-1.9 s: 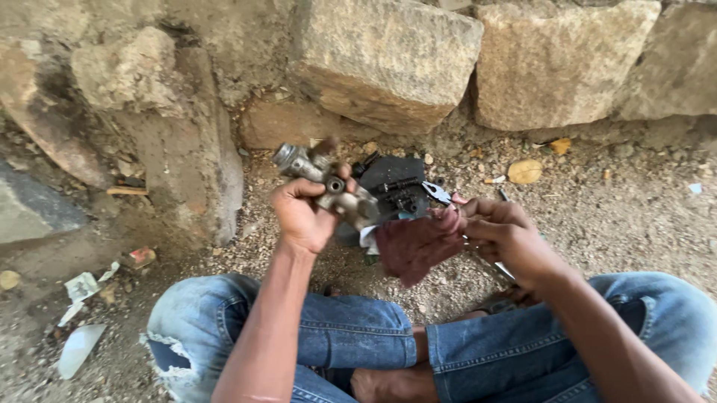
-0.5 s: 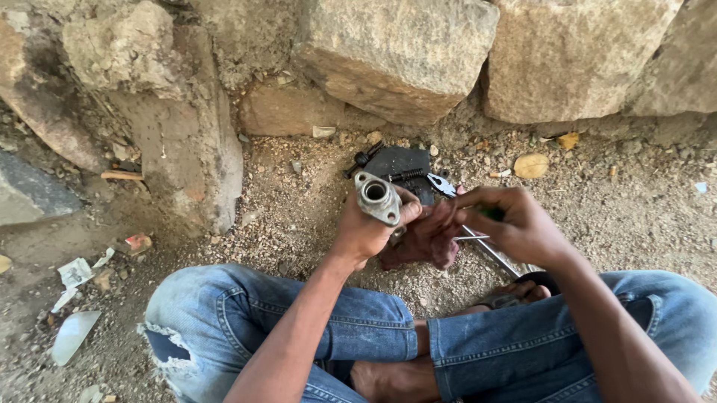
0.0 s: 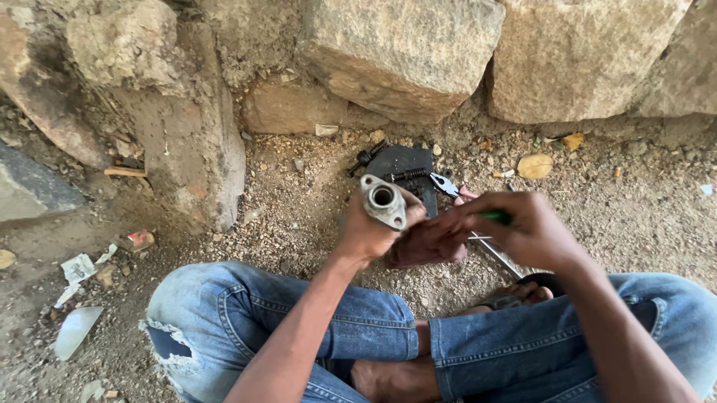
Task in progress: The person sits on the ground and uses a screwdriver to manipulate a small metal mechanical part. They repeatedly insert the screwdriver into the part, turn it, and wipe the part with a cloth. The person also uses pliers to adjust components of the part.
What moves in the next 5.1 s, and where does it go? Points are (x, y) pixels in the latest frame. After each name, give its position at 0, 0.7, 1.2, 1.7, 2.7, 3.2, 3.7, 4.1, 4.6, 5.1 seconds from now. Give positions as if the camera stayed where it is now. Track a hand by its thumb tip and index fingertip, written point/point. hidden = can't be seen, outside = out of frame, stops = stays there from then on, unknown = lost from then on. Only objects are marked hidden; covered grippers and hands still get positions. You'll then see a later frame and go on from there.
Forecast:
metal brake master cylinder body: (384, 205) (363, 194) (359, 194) (364, 185) (363, 182) (363, 179) (370, 186) (373, 188) (387, 190) (390, 194)
small green-handled screwdriver: (487, 215) (491, 205) (493, 198) (457, 223) (460, 220) (454, 225) (453, 230) (430, 241) (436, 235) (444, 235)
left hand: (424, 214)/(419, 206) (407, 216)/(403, 203) (349, 166)/(356, 168) (343, 162)/(378, 153) (374, 173)/(371, 166) (393, 177)/(370, 156) (399, 181)/(376, 159) (403, 182)/(381, 164) (417, 211)/(394, 160) (408, 227)/(378, 153)
right hand: (470, 222)/(462, 215) (505, 188)/(489, 191) (474, 202)/(463, 195) (438, 233)/(433, 225) (440, 232)/(436, 224) (435, 237)/(435, 230) (424, 244)/(427, 229) (414, 245)/(406, 234) (426, 237)/(421, 221) (433, 244)/(424, 232)

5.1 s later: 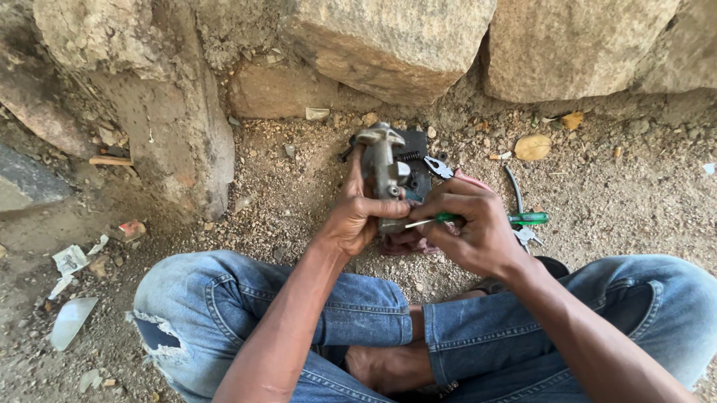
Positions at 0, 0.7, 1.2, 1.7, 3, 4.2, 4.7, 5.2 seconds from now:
metal brake master cylinder body: (383, 177) (372, 170) (370, 166) (401, 173) (399, 171) (388, 197) (394, 181) (389, 183)
left hand: (402, 211)/(370, 135) (398, 210)/(356, 128) (396, 207)/(356, 119) (396, 186)/(403, 136) (377, 199)/(382, 167) (399, 163)/(407, 139) (373, 123)/(376, 140) (402, 133)/(397, 129)
right hand: (427, 228)/(418, 215) (430, 216)/(427, 210) (412, 220)/(410, 206) (421, 215)/(418, 228) (434, 183)/(425, 185) (442, 177)/(439, 181) (427, 202)/(425, 205) (445, 163)/(442, 164)

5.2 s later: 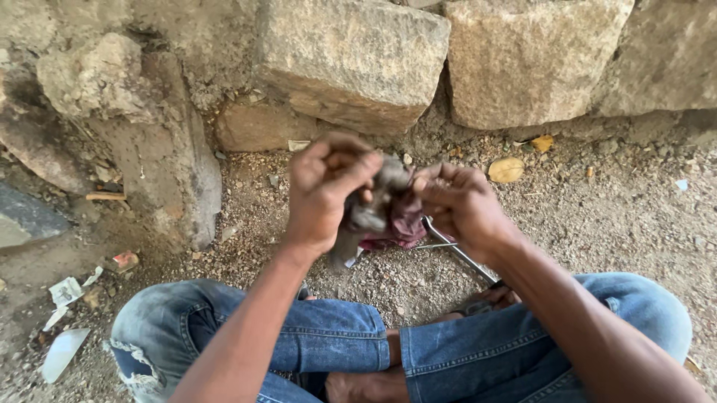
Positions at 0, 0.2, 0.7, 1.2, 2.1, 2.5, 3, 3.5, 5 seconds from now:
metal brake master cylinder body: (367, 209) (405, 142) (390, 209) (362, 203) (350, 246) (370, 259) (381, 265) (380, 286) (364, 302)
small green-handled screwdriver: hidden hidden hidden hidden (515, 181) (413, 213) (400, 223) (408, 221) (409, 226)
left hand: (373, 162)/(370, 159) (357, 161)/(366, 179) (355, 140)/(389, 175) (386, 187)/(358, 156) (330, 198)/(349, 196) (348, 204)/(373, 209) (352, 212)/(380, 214) (369, 221)/(387, 228) (385, 246)/(395, 266)
right hand: (423, 187)/(420, 189) (415, 190)/(413, 194) (431, 195)/(406, 180) (403, 200)/(400, 198) (516, 191)/(515, 178) (411, 223)/(410, 212) (391, 232)/(398, 221) (403, 233)/(399, 225) (411, 236)/(402, 241)

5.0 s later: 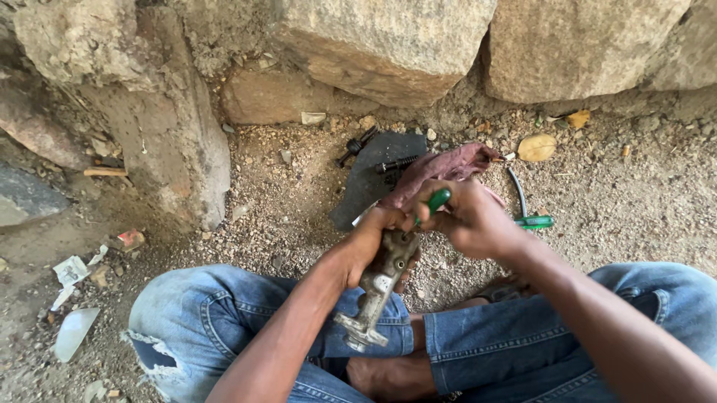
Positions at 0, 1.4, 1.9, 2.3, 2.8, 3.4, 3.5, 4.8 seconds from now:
metal brake master cylinder body: (381, 282) (399, 256) (400, 264) (407, 282) (408, 268) (405, 265) (404, 271) (394, 258)
small green-handled screwdriver: (431, 205) (471, 178) (444, 216) (432, 225) (452, 202) (441, 230) (442, 225) (495, 161)
left hand: (403, 225)/(412, 245) (405, 182)/(411, 187) (412, 189)/(417, 196) (413, 200)/(431, 214) (410, 197)/(418, 199) (408, 196)/(413, 200) (413, 200)/(417, 203) (403, 184)/(412, 194)
right hand: (432, 215)/(424, 221) (469, 182)/(474, 179) (442, 217)/(436, 218) (431, 220)/(422, 223) (439, 214)/(456, 183) (438, 223)/(430, 218) (443, 220)/(432, 219) (471, 165)/(487, 158)

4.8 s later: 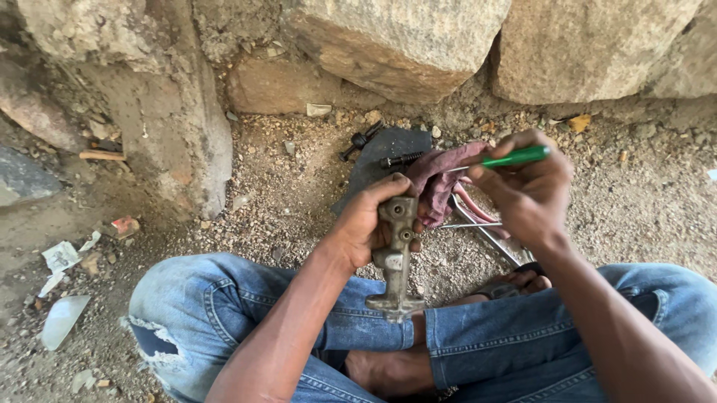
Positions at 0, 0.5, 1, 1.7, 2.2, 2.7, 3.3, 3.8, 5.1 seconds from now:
metal brake master cylinder body: (395, 253) (399, 259) (380, 245) (390, 213) (378, 253) (340, 223) (363, 236) (378, 248) (384, 243)
small green-handled screwdriver: (500, 160) (436, 220) (417, 205) (417, 209) (418, 211) (466, 174) (434, 188) hidden hidden
left hand: (407, 180)/(415, 191) (412, 178)/(414, 202) (391, 172)/(387, 185) (409, 202)/(400, 196) (410, 192)/(406, 202) (338, 157)/(350, 164) (376, 172)/(394, 187) (400, 190)/(399, 208) (401, 182)/(406, 184)
right hand: (475, 163)/(492, 157) (422, 221)/(422, 214) (417, 210)/(415, 198) (419, 218)/(414, 228) (426, 211)/(419, 207) (475, 165)/(467, 190) (435, 189)/(430, 179) (453, 203)/(416, 176) (411, 223)/(408, 215)

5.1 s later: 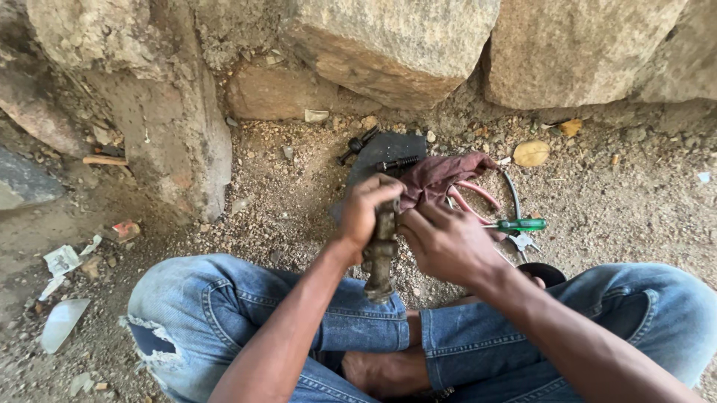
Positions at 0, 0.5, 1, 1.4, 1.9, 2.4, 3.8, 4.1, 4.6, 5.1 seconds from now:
metal brake master cylinder body: (382, 246) (379, 263) (379, 254) (374, 256) (341, 235) (344, 243) (374, 215) (390, 222) (404, 209) (395, 191)
small green-handled screwdriver: hidden hidden hidden (417, 229) (449, 190) (427, 199) (460, 183) (420, 205) (458, 170) (432, 185)
maroon cloth rag: (438, 179) (438, 179) (438, 179) (438, 179) (438, 179) (438, 179) (495, 193) (505, 193) stops
left hand: (398, 187)/(403, 188) (399, 197)/(400, 213) (401, 188)/(394, 203) (393, 187)/(394, 200) (358, 164)/(383, 181) (360, 169)/(390, 188) (344, 157)/(351, 170) (355, 157)/(374, 175) (388, 182)/(409, 203) (386, 179)/(396, 191)
right hand: (408, 226)/(405, 218) (416, 243)/(407, 243) (409, 233)/(408, 231) (411, 235)/(405, 230) (440, 190)/(436, 187) (439, 207)/(429, 194) (439, 198)/(442, 185) (396, 217)/(397, 225) (442, 168)/(427, 174) (406, 200)/(409, 193)

